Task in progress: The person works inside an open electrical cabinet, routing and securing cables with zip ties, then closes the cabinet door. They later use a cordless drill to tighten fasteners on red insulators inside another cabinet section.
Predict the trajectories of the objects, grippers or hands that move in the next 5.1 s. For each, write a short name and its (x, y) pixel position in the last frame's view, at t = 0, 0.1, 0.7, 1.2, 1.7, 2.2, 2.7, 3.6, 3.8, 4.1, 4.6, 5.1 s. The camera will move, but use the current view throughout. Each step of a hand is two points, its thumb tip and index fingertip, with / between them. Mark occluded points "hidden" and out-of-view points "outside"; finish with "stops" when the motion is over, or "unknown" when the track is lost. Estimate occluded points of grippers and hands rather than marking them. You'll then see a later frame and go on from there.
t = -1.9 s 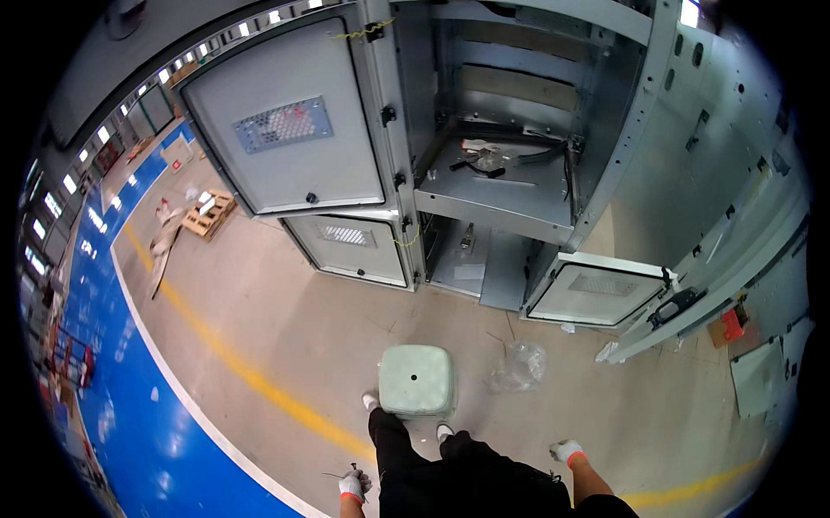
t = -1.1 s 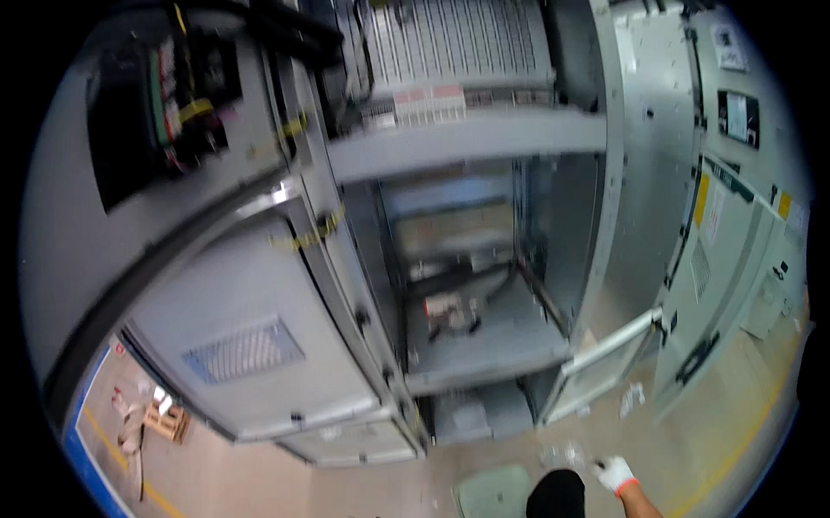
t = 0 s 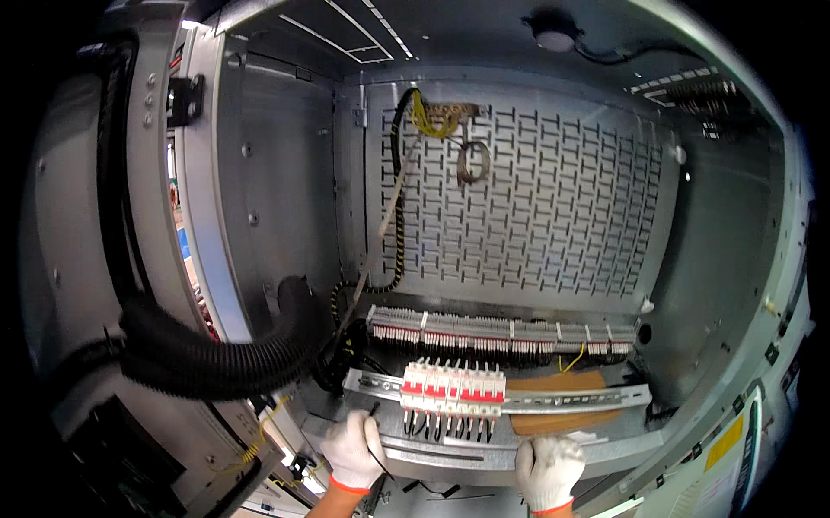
bunch of black zip ties: (371, 443) (370, 454) (382, 461) (380, 431) (390, 459) (386, 379) (390, 228) (378, 162) (374, 157) (360, 175) (377, 183) (360, 174)
black zip tie: hidden hidden hidden hidden hidden (486, 265) (452, 214) (431, 153) (418, 147) (419, 160) (418, 163) (408, 162)
gray braided ground strap: (388, 218) (388, 218) (388, 218) (388, 218) (388, 218) (388, 218) (388, 218) (405, 164) (408, 153) (405, 179) (413, 178) (411, 197)
left hand: (368, 420)/(367, 418) (368, 428)/(368, 423) (378, 425)/(377, 426) (379, 427)/(388, 431) (400, 451)/(411, 464) (405, 373)/(396, 379) (417, 196)/(428, 213) (384, 151)/(383, 164) (383, 137)/(383, 154) (386, 150)/(388, 154) (396, 163)/(393, 176) (378, 150)/(384, 158)
right hand: (531, 444)/(537, 454) (531, 448)/(537, 457) (541, 449)/(537, 449) (524, 436)/(525, 425) (427, 443)/(428, 435) (550, 258)/(544, 254) (488, 224)/(485, 221) (451, 162)/(451, 168) (435, 157)/(437, 162) (443, 165)/(448, 169) (432, 165)/(435, 168) (418, 166)/(420, 168)

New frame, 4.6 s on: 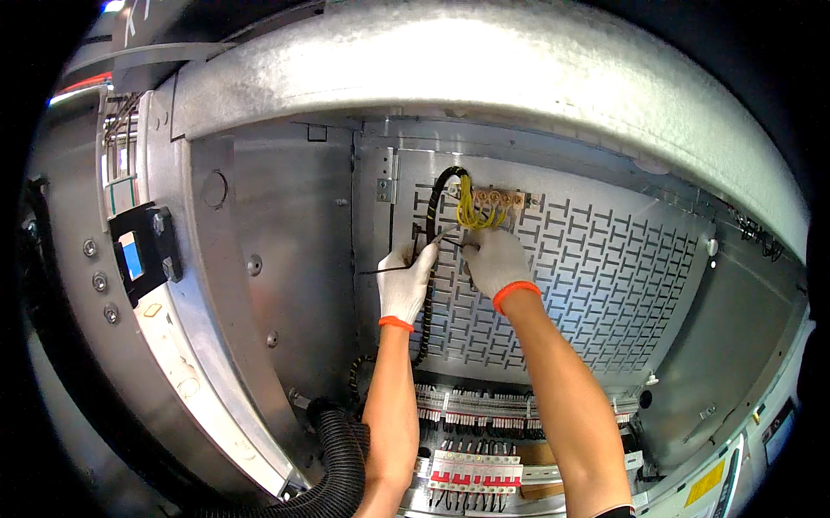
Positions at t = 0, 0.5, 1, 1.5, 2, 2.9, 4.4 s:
bunch of black zip ties: (405, 264) (386, 253) (388, 258) (376, 278) (380, 280) (383, 276) (428, 283)
black zip tie: (451, 242) (439, 238) (433, 250) (427, 263) (430, 271) (435, 265) (444, 268)
gray braided ground strap: (437, 242) (432, 262) (433, 271) (424, 299) (420, 305) (424, 302) (436, 262)
left hand: (429, 246)/(421, 253) (407, 225)/(414, 235) (402, 248)/(405, 253) (411, 250)/(422, 253) (422, 255)/(424, 252) (424, 256)/(425, 252) (442, 278)/(442, 259)
right hand: (467, 248)/(468, 248) (451, 246)/(452, 245) (444, 258)/(452, 259) (444, 267)/(436, 264) (447, 276)/(439, 268) (448, 277)/(440, 268) (455, 264)/(457, 244)

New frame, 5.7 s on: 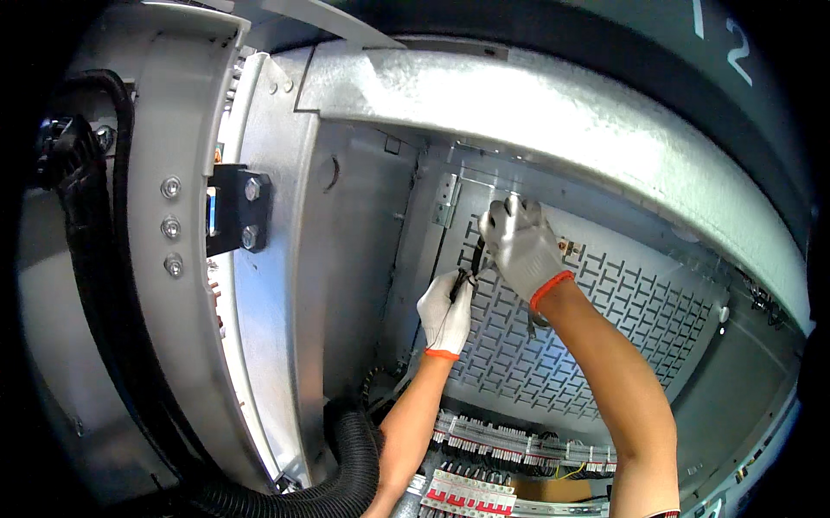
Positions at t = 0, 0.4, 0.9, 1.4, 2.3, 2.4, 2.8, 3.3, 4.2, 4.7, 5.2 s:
bunch of black zip ties: (456, 286) (461, 269) (466, 268) (478, 286) (478, 289) (473, 281) (475, 291) (478, 301) (473, 286) (468, 297) (475, 299)
black zip tie: (472, 278) (476, 249) (489, 243) (492, 255) (484, 262) (479, 259) (483, 256) (490, 266) (484, 259) (475, 263) (481, 260)
gray braided ground strap: (473, 273) (473, 249) (479, 244) (481, 249) (486, 246) (483, 244) (482, 247) (478, 263) (479, 250) (477, 256) (486, 240)
left hand: (466, 279)/(458, 274) (470, 256)/(462, 251) (471, 250)/(463, 247) (476, 263)/(475, 250) (477, 267)/(476, 252) (476, 265)/(474, 250) (477, 262)/(473, 252) (473, 276)/(466, 278) (472, 258)/(464, 260) (470, 260)/(465, 254) (476, 266)/(471, 255)
right hand: (496, 246)/(487, 214) (495, 218)/(494, 214) (504, 217)/(504, 215) (507, 216)/(511, 198) (489, 261)/(494, 268) (486, 260)/(491, 269) (502, 246)/(504, 244) (501, 209)/(502, 204) (493, 226)/(504, 215) (477, 265)/(492, 278) (473, 253)/(477, 269)

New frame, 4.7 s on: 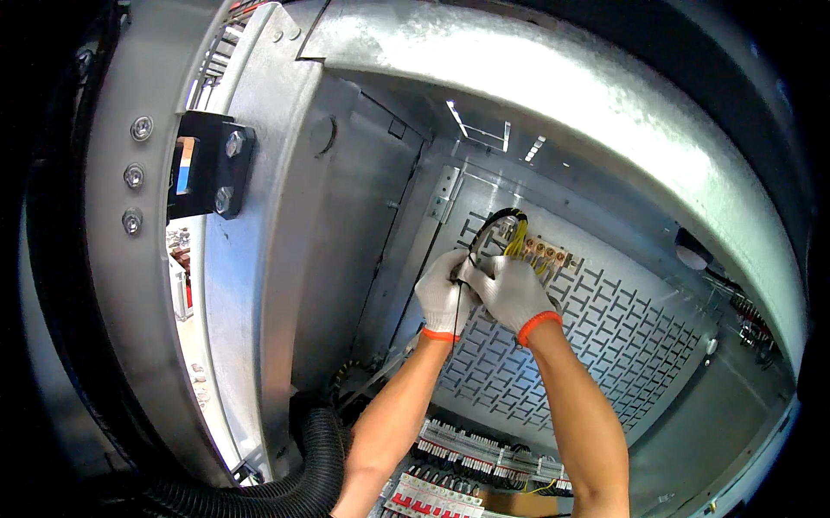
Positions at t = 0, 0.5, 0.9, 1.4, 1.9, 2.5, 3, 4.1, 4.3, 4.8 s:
bunch of black zip ties: (459, 298) (466, 300) (462, 295) (467, 296) (484, 336) outside outside outside stops
gray braided ground strap: (473, 256) (485, 241) (480, 251) (482, 250) (430, 330) (430, 330) (430, 330) (409, 328) stops
left hand: (467, 260)/(461, 252) (471, 267)/(468, 255) (473, 259)/(468, 252) (472, 261)/(470, 253) (490, 311)/(485, 307) outside outside outside outside outside
right hand: (474, 266)/(487, 281) (471, 253)/(473, 270) (522, 209)/(522, 206) (516, 215)/(517, 220) (535, 232)/(542, 236) outside outside (349, 379)/(351, 383) (341, 378)/(347, 384) (341, 388)/(344, 391)

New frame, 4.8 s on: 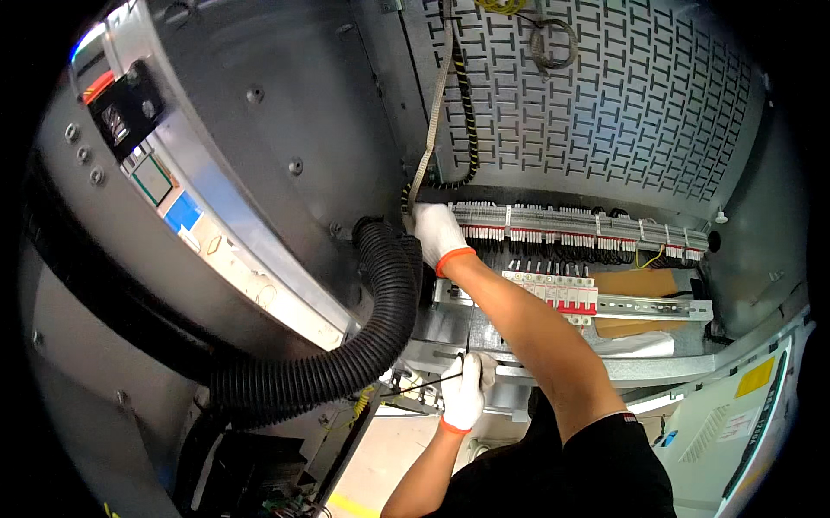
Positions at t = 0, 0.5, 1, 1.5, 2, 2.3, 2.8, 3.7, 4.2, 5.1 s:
bunch of black zip ties: (444, 378) (437, 378) (441, 377) (447, 346) (482, 335) (467, 264) (447, 178) (461, 163) (447, 178) (454, 176)
black zip tie: hidden hidden hidden hidden hidden (563, 154) (527, 152) (520, 165) (494, 160) (481, 147)
gray braided ground strap: (432, 129) (435, 129) (463, 119) (430, 108) (430, 108) (430, 108) (453, 107) (453, 100) stops
left hand: (467, 353)/(489, 367) (457, 354)/(482, 367) (455, 353)/(481, 365) (472, 326)/(500, 343) (505, 315)/(526, 334) (445, 205)/(440, 190) (458, 161)/(457, 165) (476, 162)/(459, 156) (457, 161)/(459, 162) (452, 174)/(449, 170)
right hand: (407, 220)/(414, 222) (412, 201)/(422, 207) (464, 158)/(474, 169) (470, 212)/(485, 225) (564, 204)/(557, 210) (550, 157)/(548, 165) (521, 145)/(516, 149) (509, 159)/(506, 159) (481, 157)/(479, 160) (486, 150)/(491, 147)

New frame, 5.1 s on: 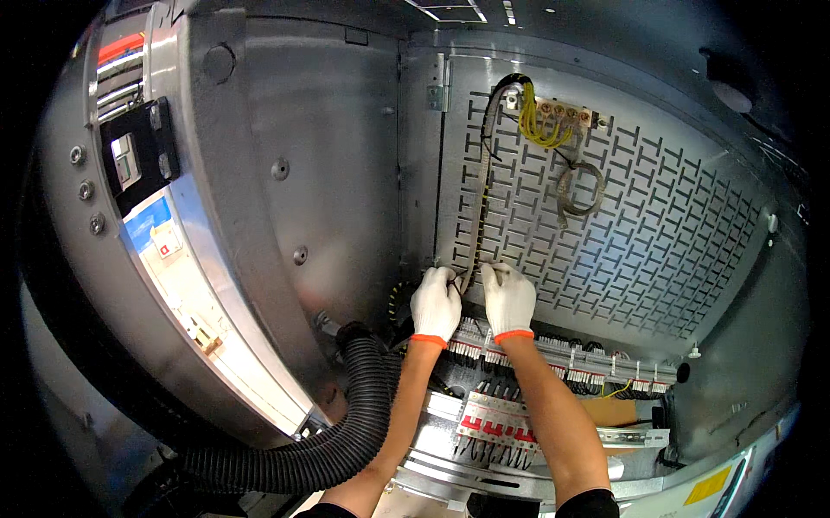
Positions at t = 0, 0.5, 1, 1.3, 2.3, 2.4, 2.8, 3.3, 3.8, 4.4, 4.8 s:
bunch of black zip ties: (451, 285) (463, 312) (462, 294) (480, 316) (451, 311) (450, 310) (451, 308) (453, 309) (444, 301) (455, 307) (462, 310)
black zip tie: (485, 264) (456, 289) (465, 284) (470, 295) (470, 279) (468, 278) (467, 278) (468, 279) (470, 281) (470, 286) (464, 288)
left hand: (450, 282)/(448, 278) (447, 295)/(446, 292) (466, 293)/(465, 298) (478, 298)/(476, 300) (464, 272)/(464, 270) (462, 271)/(461, 268) (462, 271)/(462, 270) (463, 274)/(462, 271) (463, 274)/(464, 280) (469, 282)/(465, 287) (456, 275)/(452, 282)
right hand: (489, 269)/(494, 265) (464, 289)/(476, 293) (470, 276)/(482, 290) (474, 284)/(476, 293) (507, 263)/(475, 281) (506, 263)/(474, 280) (505, 267)/(475, 280) (483, 282)/(475, 279) (482, 286)/(482, 281) (475, 294)/(481, 292) (467, 305)/(472, 304)

